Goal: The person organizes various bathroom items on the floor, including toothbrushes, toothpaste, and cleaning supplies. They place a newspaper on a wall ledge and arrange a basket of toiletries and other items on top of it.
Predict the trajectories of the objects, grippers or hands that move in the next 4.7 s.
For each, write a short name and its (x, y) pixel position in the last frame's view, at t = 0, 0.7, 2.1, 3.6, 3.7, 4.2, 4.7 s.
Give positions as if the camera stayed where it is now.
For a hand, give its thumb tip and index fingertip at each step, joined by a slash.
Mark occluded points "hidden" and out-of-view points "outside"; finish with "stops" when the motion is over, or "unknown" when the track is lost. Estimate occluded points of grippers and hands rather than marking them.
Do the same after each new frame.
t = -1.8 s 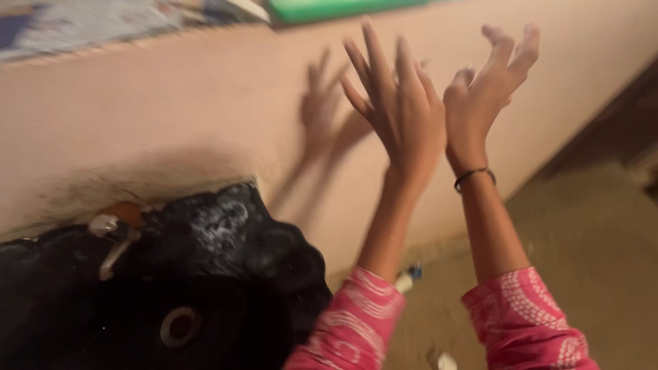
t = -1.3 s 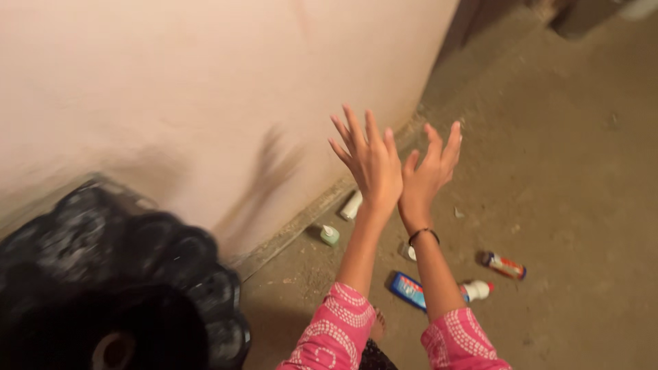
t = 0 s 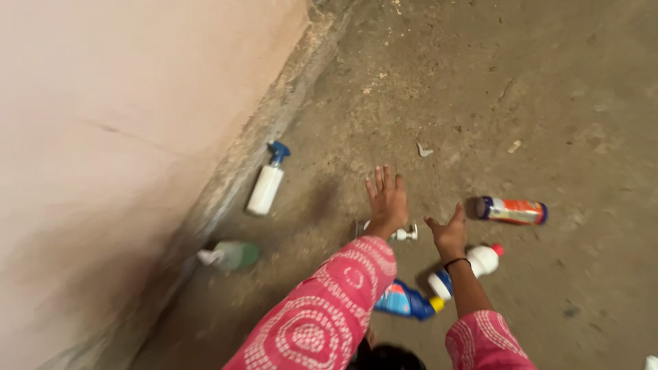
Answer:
clear spray bottle with blue head: (267, 183) (267, 183) (280, 198) (309, 167) (314, 166) (331, 145) (326, 123)
small white plastic spray trigger: (424, 151) hidden (296, 168) (331, 149) (336, 147) (341, 132) (351, 102)
left hand: (399, 205)/(396, 175) (414, 171)/(417, 163) (293, 192)/(268, 178) (324, 163)/(302, 144) (328, 163)/(308, 142) (347, 153)/(317, 128) (357, 144)/(296, 106)
right hand: (426, 219)/(461, 202) (409, 194)/(416, 185) (299, 168)/(303, 166) (333, 134)/(335, 134) (340, 134)/(341, 134) (354, 110)/(352, 112) (369, 131)/(363, 116)

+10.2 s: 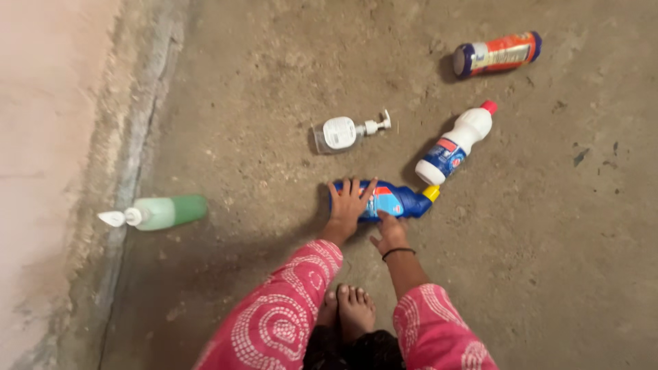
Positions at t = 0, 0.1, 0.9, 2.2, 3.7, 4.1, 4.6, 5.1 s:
blue toilet cleaner bottle with yellow cap: (380, 200) (378, 204) (414, 292) hidden hidden hidden hidden hidden
left hand: (355, 207)/(372, 179) (356, 204)/(371, 179) outside/(394, 274) unknown
right hand: (377, 213)/(393, 213) (371, 214)/(381, 213) (419, 272)/(394, 238) unknown

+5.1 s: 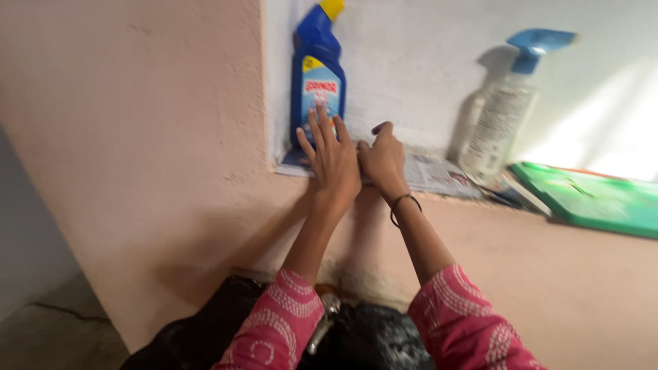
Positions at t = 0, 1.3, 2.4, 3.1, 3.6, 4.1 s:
left hand: (347, 149)/(332, 115) (530, 232)/(503, 183) outside outside outside outside
right hand: (363, 141)/(379, 132) (551, 226)/(612, 192) outside outside outside outside

